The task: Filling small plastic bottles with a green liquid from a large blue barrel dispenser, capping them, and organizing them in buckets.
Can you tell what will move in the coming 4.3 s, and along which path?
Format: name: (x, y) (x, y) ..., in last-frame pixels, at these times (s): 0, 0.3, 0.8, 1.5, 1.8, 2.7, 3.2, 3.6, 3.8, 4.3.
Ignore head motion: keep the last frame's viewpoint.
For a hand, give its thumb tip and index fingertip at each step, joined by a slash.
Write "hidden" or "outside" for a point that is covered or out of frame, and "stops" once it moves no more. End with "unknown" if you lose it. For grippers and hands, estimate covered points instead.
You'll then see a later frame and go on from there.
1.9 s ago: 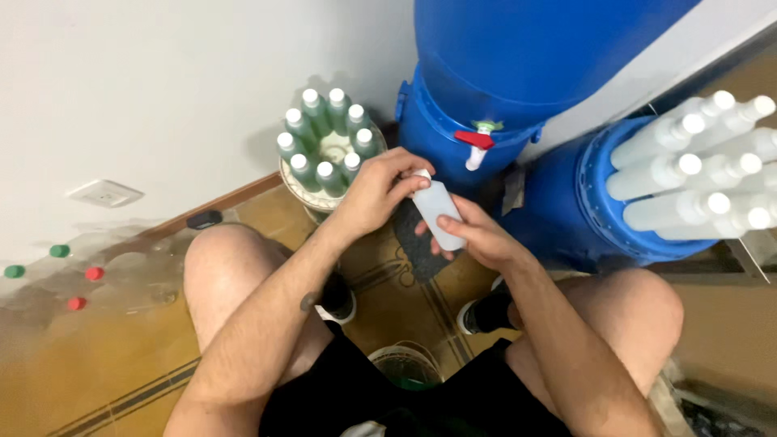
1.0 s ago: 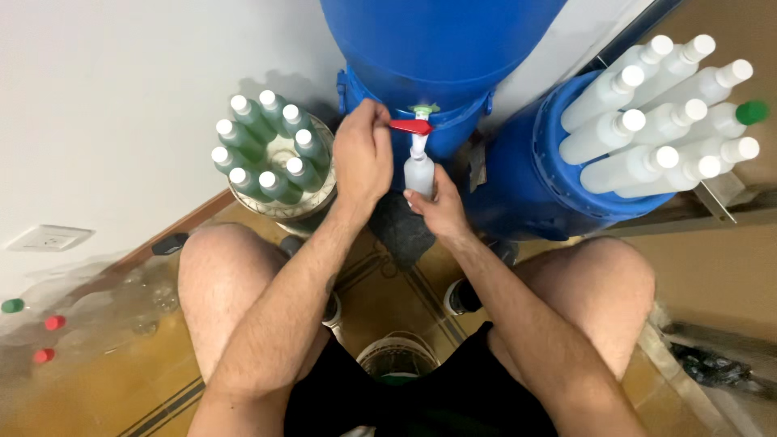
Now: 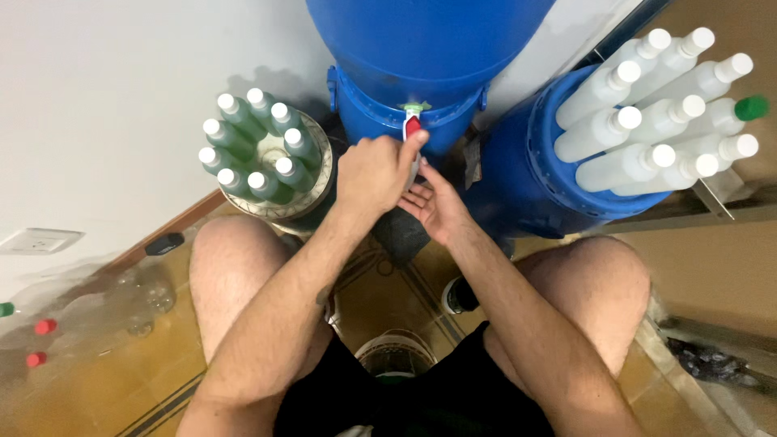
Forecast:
small translucent plastic bottle: (415, 168) (404, 172) (404, 176) (404, 176) (402, 180) (402, 184) (406, 183) (408, 181) (407, 174) (405, 172)
left hand: (425, 135)/(403, 172) (385, 137)/(381, 168) (396, 156)/(397, 182) (397, 158)/(394, 186) (394, 160)/(388, 189) (393, 159)/(392, 193) (400, 169)/(399, 201) (401, 171)/(402, 199) (401, 166)/(395, 190) (397, 158)/(391, 183)
right hand: (419, 157)/(412, 166) (419, 161)/(419, 163) (415, 165)/(417, 168) (414, 162)/(415, 167) (414, 164)/(414, 170) (411, 171)/(416, 177) (418, 160)/(410, 177) (417, 153)/(406, 179) (419, 147)/(405, 168) (423, 153)/(412, 164)

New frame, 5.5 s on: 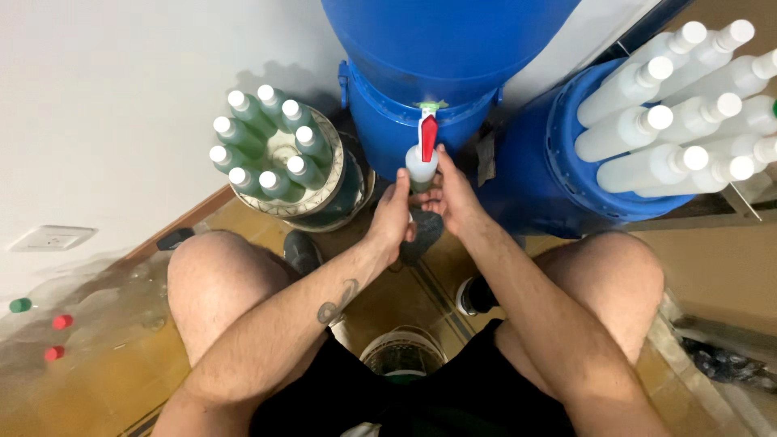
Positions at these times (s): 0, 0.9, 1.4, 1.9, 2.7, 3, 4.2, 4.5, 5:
red tap handle: (429, 136) (429, 136) (429, 136) (429, 136) (436, 130) (435, 131) hidden hidden (421, 119)
left hand: (404, 166)/(408, 184) (418, 181)/(414, 147) (415, 185)/(413, 151) (405, 178)/(410, 157) (425, 141)/(415, 146) (434, 130)/(422, 145) (406, 145)/(417, 139) (414, 122)/(414, 120) (362, 165)/(382, 157)
right hand: (437, 146)/(421, 162) (440, 154)/(429, 159) (439, 167)/(435, 162) (444, 158)/(432, 160) (439, 161)/(434, 165) (442, 159)/(430, 164) (451, 153)/(422, 160) (438, 154)/(424, 154) (429, 156)/(415, 165)

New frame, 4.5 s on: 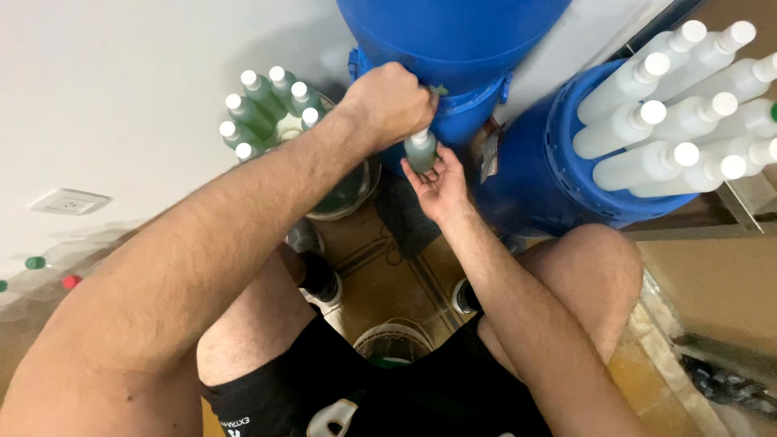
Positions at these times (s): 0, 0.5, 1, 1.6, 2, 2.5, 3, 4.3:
small translucent plastic bottle: (420, 151) (420, 166) (411, 188) (413, 193) (421, 191) (423, 194) (424, 195) (321, 128)
white bottle cap: hidden hidden (396, 167) (387, 176) (400, 178) (405, 179) hidden (296, 113)
left hand: (413, 109)/(414, 108) (357, 146)/(377, 139) (406, 179)/(406, 161) (405, 193)/(415, 163) (417, 193)/(431, 161) (409, 186)/(422, 168) (401, 180)/(398, 173) (312, 127)/(303, 105)
right hand: (438, 145)/(426, 146) (430, 147)/(417, 156) (417, 160)/(406, 175) (416, 170)/(404, 183) (429, 164)/(408, 180) (427, 164)/(413, 182) (425, 169)/(417, 183) (404, 176)/(394, 174)

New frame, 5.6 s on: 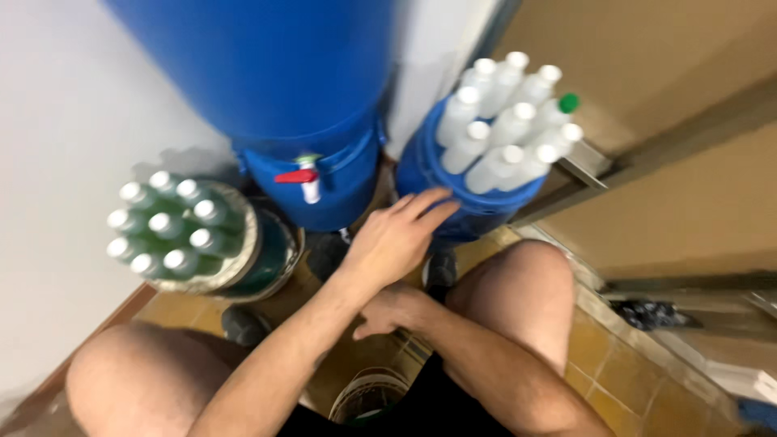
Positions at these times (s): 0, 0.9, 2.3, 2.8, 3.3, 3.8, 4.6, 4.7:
small translucent plastic bottle: (490, 171) (333, 260) (331, 213) (336, 213) (338, 212) (325, 217) stops
red tap handle: (297, 176) (297, 176) (309, 173) (315, 175) (318, 178) (322, 184) stops
white bottle cap: (511, 155) (304, 250) hidden hidden hidden hidden hidden hidden
left hand: (424, 231)/(455, 205) (312, 251)/(314, 236) (317, 192)/(299, 161) (323, 184)/(303, 198) (331, 184)/(317, 205) (305, 211)/(306, 198) (313, 210)/(311, 193) (314, 208)/(312, 195)
right hand: (352, 339)/(371, 316) (331, 281)/(334, 232) (316, 223)/(323, 194) (332, 230)/(334, 205) (335, 204)/(335, 197) (337, 207)/(333, 192) (335, 213)/(331, 192) (339, 202)/(336, 190)

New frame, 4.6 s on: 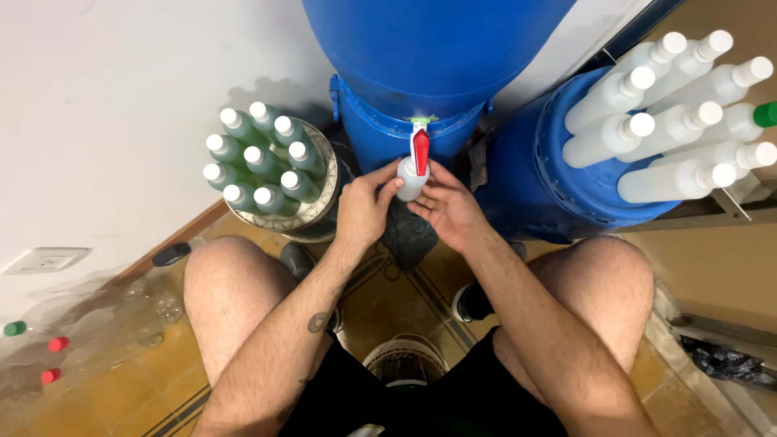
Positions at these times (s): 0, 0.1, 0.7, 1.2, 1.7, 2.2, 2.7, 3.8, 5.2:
right hand: (420, 182)/(419, 156) (428, 171)/(423, 156) (423, 170)/(423, 156) (422, 171)/(421, 155) (422, 169)/(420, 154) (422, 168)/(420, 154) (422, 168)/(421, 154) (421, 167)/(423, 159) (448, 155)/(421, 165)

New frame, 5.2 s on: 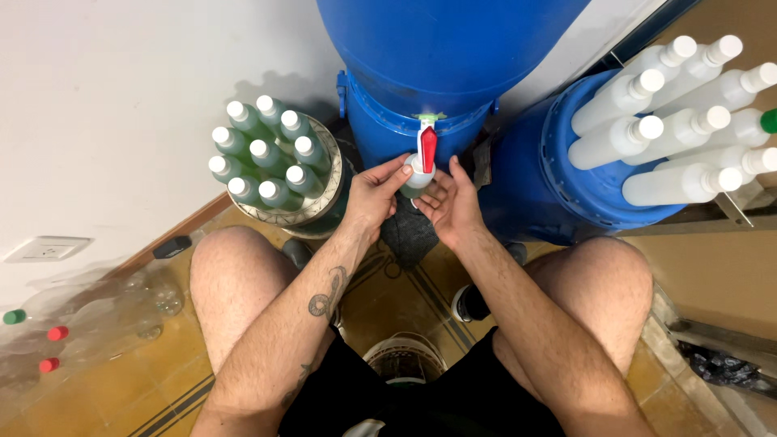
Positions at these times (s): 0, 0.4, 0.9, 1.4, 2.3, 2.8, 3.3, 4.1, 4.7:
small translucent plastic bottle: (418, 175) (419, 176) (418, 177) (417, 178) (417, 176) (417, 177) (417, 176) (399, 201) (383, 216)
red tap handle: (429, 148) (429, 148) (429, 148) (429, 148) (429, 148) (423, 147) (423, 139) (415, 136) (415, 136)
left hand: (413, 166)/(407, 158) (414, 168)/(409, 158) (414, 169)/(409, 158) (403, 164)/(409, 156) (439, 176)/(421, 139) (430, 171)/(422, 141) (405, 146)/(426, 132) (400, 185)/(413, 180) (379, 207)/(361, 196)
right hand: (453, 153)/(425, 163) (444, 162)/(423, 167) (434, 169)/(424, 172) (436, 174)/(428, 170) (433, 173)/(430, 167) (432, 172)/(428, 168) (424, 189)/(424, 165) (377, 216)/(387, 186) (364, 232)/(373, 193)

